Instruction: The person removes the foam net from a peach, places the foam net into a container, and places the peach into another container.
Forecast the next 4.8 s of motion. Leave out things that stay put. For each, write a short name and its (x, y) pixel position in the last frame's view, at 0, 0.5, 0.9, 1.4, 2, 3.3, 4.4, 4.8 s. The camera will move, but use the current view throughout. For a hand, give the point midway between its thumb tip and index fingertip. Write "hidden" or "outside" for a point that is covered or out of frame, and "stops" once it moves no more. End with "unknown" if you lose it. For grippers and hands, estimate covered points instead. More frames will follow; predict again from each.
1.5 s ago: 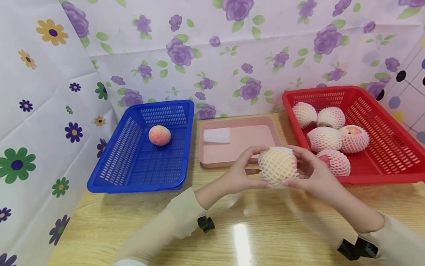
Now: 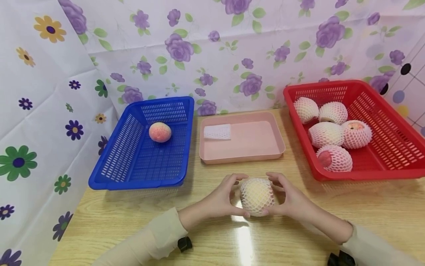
yellow peach: (257, 197) (257, 197) (258, 196) (258, 197) (258, 197) (262, 190) (257, 183) (252, 184)
white foam net: (257, 197) (257, 197) (258, 196) (258, 197) (258, 197) (263, 190) (261, 183) (258, 184)
left hand: (246, 194) (244, 186) (248, 186) (250, 193) (254, 193) (252, 186) (252, 180) (252, 182)

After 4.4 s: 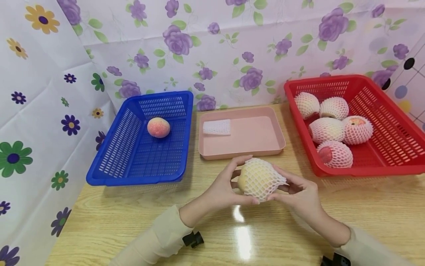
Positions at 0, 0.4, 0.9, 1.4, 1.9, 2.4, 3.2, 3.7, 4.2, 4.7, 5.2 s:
yellow peach: (257, 180) (252, 181) (250, 178) (251, 177) (245, 176) (226, 170) (170, 142) (145, 141) (143, 148) (147, 155) (149, 160)
white foam net: (261, 180) (258, 181) (262, 179) (266, 178) (267, 176) (274, 171) (242, 135) (221, 128) (215, 137) (216, 144) (217, 145)
left hand: (252, 176) (252, 178) (245, 172) (243, 171) (237, 172) (218, 166) (165, 140) (141, 135) (138, 142) (145, 149) (148, 153)
right hand: (267, 181) (265, 182) (267, 178) (272, 174) (275, 176) (282, 168) (250, 130) (231, 123) (224, 133) (224, 139) (225, 141)

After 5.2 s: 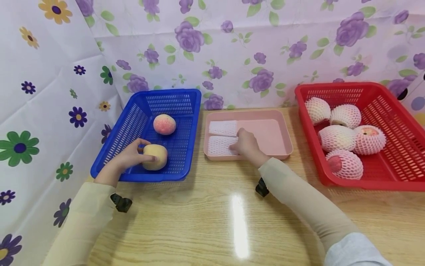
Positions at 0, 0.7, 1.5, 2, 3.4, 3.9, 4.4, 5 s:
left hand: (153, 150) (158, 125) (221, 122) (258, 129) (307, 155) (316, 156) stops
right hand: (231, 142) (241, 125) (302, 94) (346, 101) (367, 137) (366, 138) (365, 143) (360, 144)

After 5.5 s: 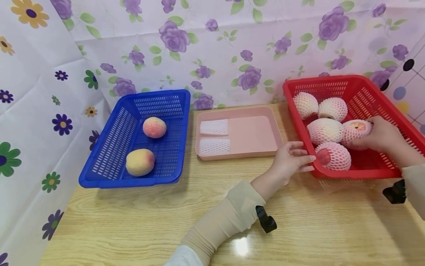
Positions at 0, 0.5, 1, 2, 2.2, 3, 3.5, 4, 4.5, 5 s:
pink-red peach: (356, 133) (360, 129) (363, 125) (342, 117) (335, 119) (308, 131) (294, 137) (278, 151) (264, 169) (252, 184)
white foam net: (355, 134) (360, 130) (363, 125) (342, 117) (336, 119) (308, 131) (295, 137) (279, 151) (264, 169) (253, 184)
left hand: (305, 148) (305, 149) (305, 149) (297, 139) (296, 134) (297, 131) (284, 139) (269, 151) (255, 166) (245, 178)
right hand: (351, 134) (355, 129) (358, 124) (342, 116) (334, 117) (308, 127) (295, 133) (280, 146) (266, 165) (253, 181)

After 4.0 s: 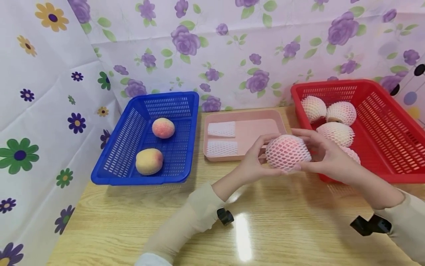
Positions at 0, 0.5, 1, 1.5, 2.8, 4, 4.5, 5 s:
pink-red peach: (287, 153) (272, 170) (260, 185) (255, 195) (245, 187) (249, 187) (251, 188) (253, 184)
white foam net: (288, 153) (272, 170) (261, 185) (256, 195) (245, 187) (249, 187) (252, 188) (254, 184)
left hand: (277, 153) (263, 167) (253, 179) (250, 189) (234, 174) (240, 180) stops
right hand: (288, 147) (275, 167) (261, 182) (254, 191) (253, 182) (249, 183) (250, 183) (253, 180)

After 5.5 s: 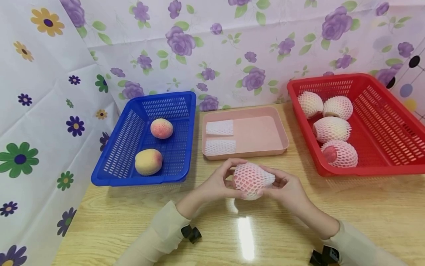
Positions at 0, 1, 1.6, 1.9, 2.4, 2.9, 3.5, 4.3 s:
pink-red peach: (250, 181) (246, 176) (242, 178) (240, 181) (233, 182) (225, 179) (194, 150) (168, 139)
white foam net: (252, 181) (253, 177) (253, 178) (253, 181) (260, 180) (265, 175) (261, 145) (248, 112)
left hand: (243, 176) (238, 171) (237, 174) (234, 175) (230, 178) (220, 174) (192, 147) (168, 136)
right hand: (255, 177) (260, 176) (259, 178) (262, 180) (270, 179) (277, 172) (269, 141) (257, 111)

